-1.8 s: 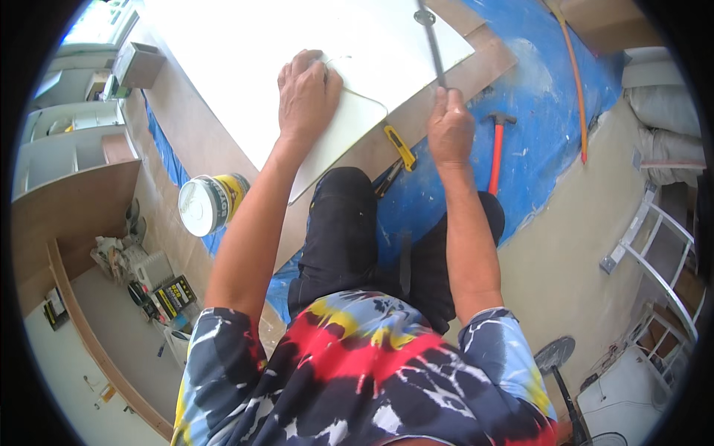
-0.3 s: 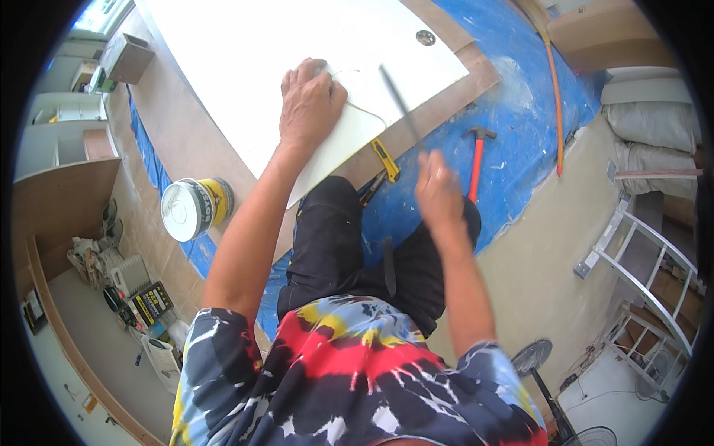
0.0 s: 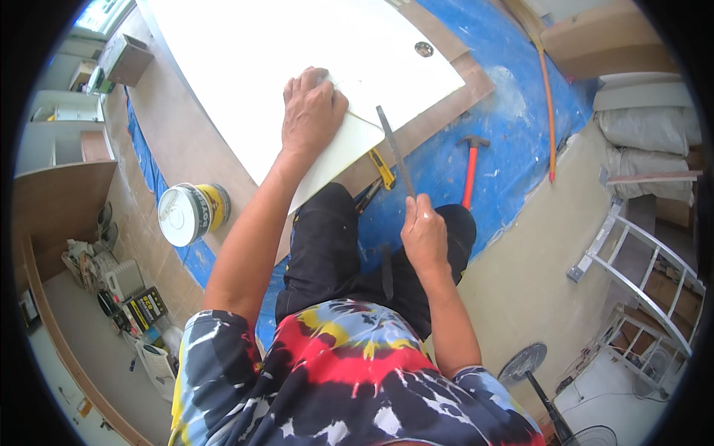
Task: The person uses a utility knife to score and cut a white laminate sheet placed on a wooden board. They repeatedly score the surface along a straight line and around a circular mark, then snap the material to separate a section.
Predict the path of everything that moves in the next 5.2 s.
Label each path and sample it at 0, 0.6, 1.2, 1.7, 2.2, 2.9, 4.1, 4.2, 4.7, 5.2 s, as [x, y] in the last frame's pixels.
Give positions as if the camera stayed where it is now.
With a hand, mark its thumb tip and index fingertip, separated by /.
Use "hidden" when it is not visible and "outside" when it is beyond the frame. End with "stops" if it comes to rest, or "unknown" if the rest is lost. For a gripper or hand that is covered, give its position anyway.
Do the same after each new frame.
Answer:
metal file with red handle: [404, 173] [437, 110] [433, 106] [408, 158] [423, 111] [446, 102] [482, 208] [483, 206] [411, 166] [427, 131]
thin curly white edging strip: [361, 118] [367, 121] [364, 120] [366, 122] [368, 120] [365, 118] [362, 139] stops
left hand: [337, 94]/[330, 95] [338, 94]/[330, 94] [337, 95]/[331, 96] [338, 93]/[330, 94] [339, 92]/[329, 87] [332, 90]/[325, 77] [421, 102]/[423, 67] [435, 101]/[439, 67] [324, 73]/[294, 55] unknown
right hand: [414, 182]/[421, 190] [436, 142]/[441, 150] [429, 146]/[436, 157] [416, 168]/[424, 177] [423, 142]/[430, 152] [432, 137]/[437, 146] [472, 218]/[456, 227] [475, 218]/[459, 226] [418, 173]/[421, 178] [436, 136]/[436, 139]

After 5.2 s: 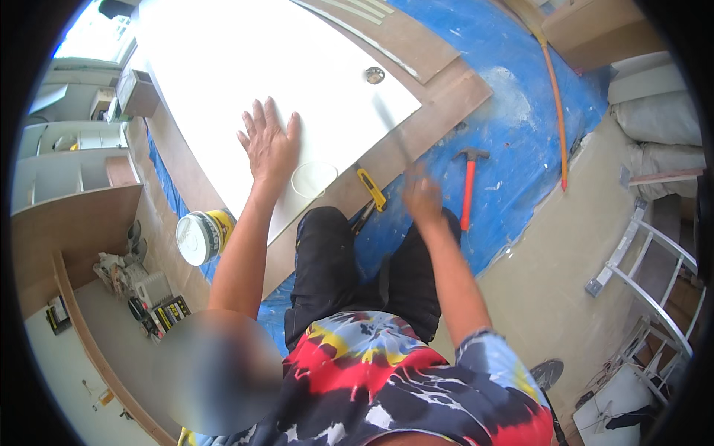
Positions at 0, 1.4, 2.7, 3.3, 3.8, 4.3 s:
metal file with red handle: [405, 154] [412, 167] [422, 130] [409, 179] [403, 163] [429, 128]
right hand: [413, 158]/[417, 160] [420, 165]/[427, 173] [423, 163]/[432, 172] [421, 181]/[430, 194] [410, 181]/[421, 190] [418, 166]/[428, 174]

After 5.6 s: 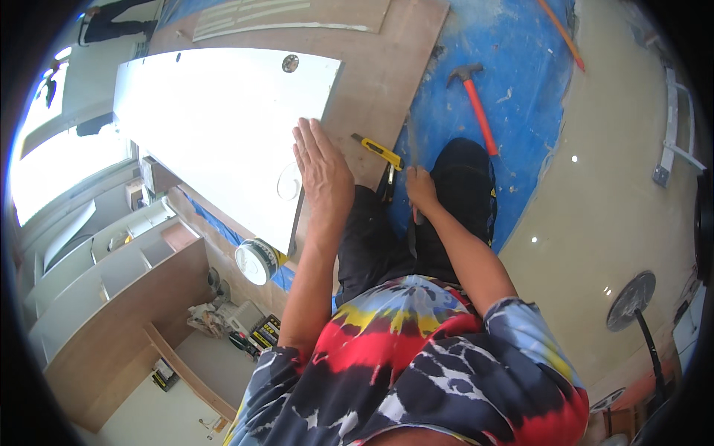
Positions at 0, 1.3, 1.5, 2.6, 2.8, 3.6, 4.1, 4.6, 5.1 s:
metal file with red handle: [413, 165] [326, 167] stops
yellow utility knife: [379, 151] [405, 183] [383, 196] [341, 205] [337, 207] [321, 201] [330, 204] [324, 206] [330, 213]
thin curly white edging strip: [289, 183] [322, 165] [303, 162] [269, 167] [309, 183] stops
left hand: [335, 147]/[314, 119] [333, 143]/[330, 134] [313, 131]/[314, 127] [275, 163]/[277, 152] [259, 143]/[250, 123] unknown
right hand: [410, 166]/[410, 174] [408, 160]/[413, 156] [400, 158]/[399, 161] [334, 155]/[343, 163] [335, 155]/[344, 164] [327, 155]/[334, 162] [332, 153]/[342, 161] [328, 156]/[338, 166] [336, 160]/[344, 169]

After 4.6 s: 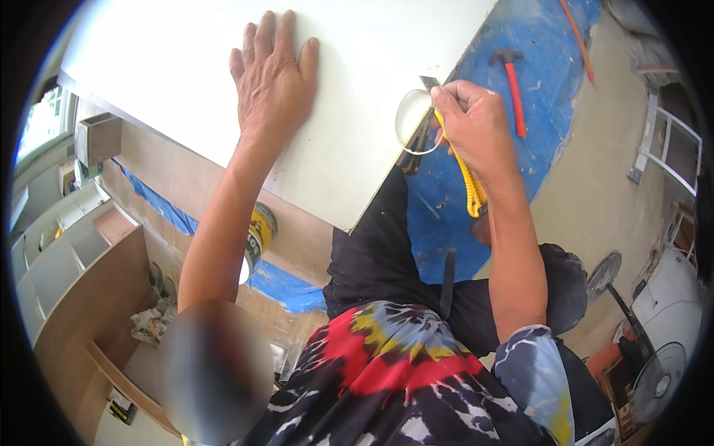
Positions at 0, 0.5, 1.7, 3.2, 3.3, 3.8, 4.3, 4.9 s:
yellow utility knife: [459, 154] [462, 163] [451, 164] [445, 174] [445, 176] [450, 171] [437, 177] [441, 181]
right hand: [434, 92]/[434, 109] [445, 99]/[444, 115] [430, 101]/[431, 119] [428, 114]/[427, 130] [425, 114]/[424, 129] [433, 109]/[432, 124] [416, 113]/[419, 129] [419, 120]/[420, 136]

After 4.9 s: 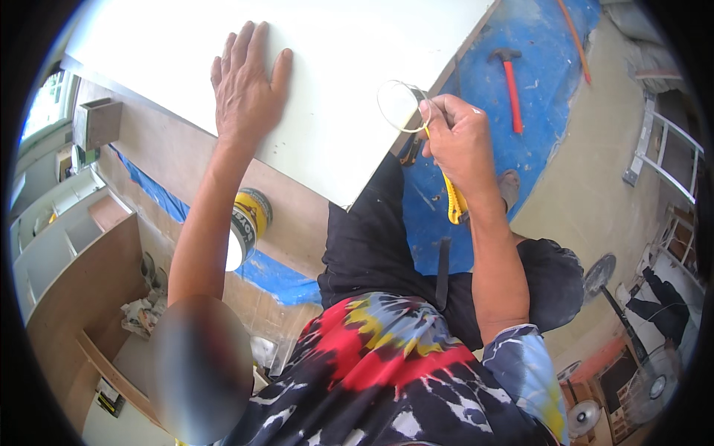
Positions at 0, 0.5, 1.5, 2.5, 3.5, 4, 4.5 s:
yellow utility knife: [441, 164] [440, 166] [434, 176] [423, 180] [428, 179] [416, 184] [422, 193]
right hand: [420, 103]/[420, 120] [426, 103]/[424, 118] [416, 114]/[416, 133] [410, 116]/[412, 129] [409, 117]/[410, 133] [404, 125]/[408, 142] [405, 132]/[405, 149]

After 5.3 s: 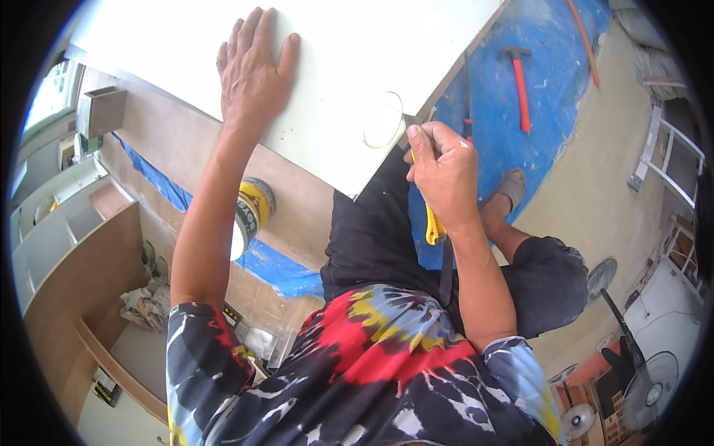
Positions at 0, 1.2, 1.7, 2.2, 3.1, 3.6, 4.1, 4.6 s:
yellow utility knife: [424, 187] [430, 178] [414, 191] [421, 194] [411, 201] [418, 194] [397, 202] [405, 210]
right hand: [411, 128]/[410, 142] [418, 117]/[416, 133] [401, 129]/[402, 142] [404, 136]/[405, 151] [395, 142]/[396, 159] [400, 137]/[400, 151] [387, 143]/[391, 159] [390, 153]/[394, 170]

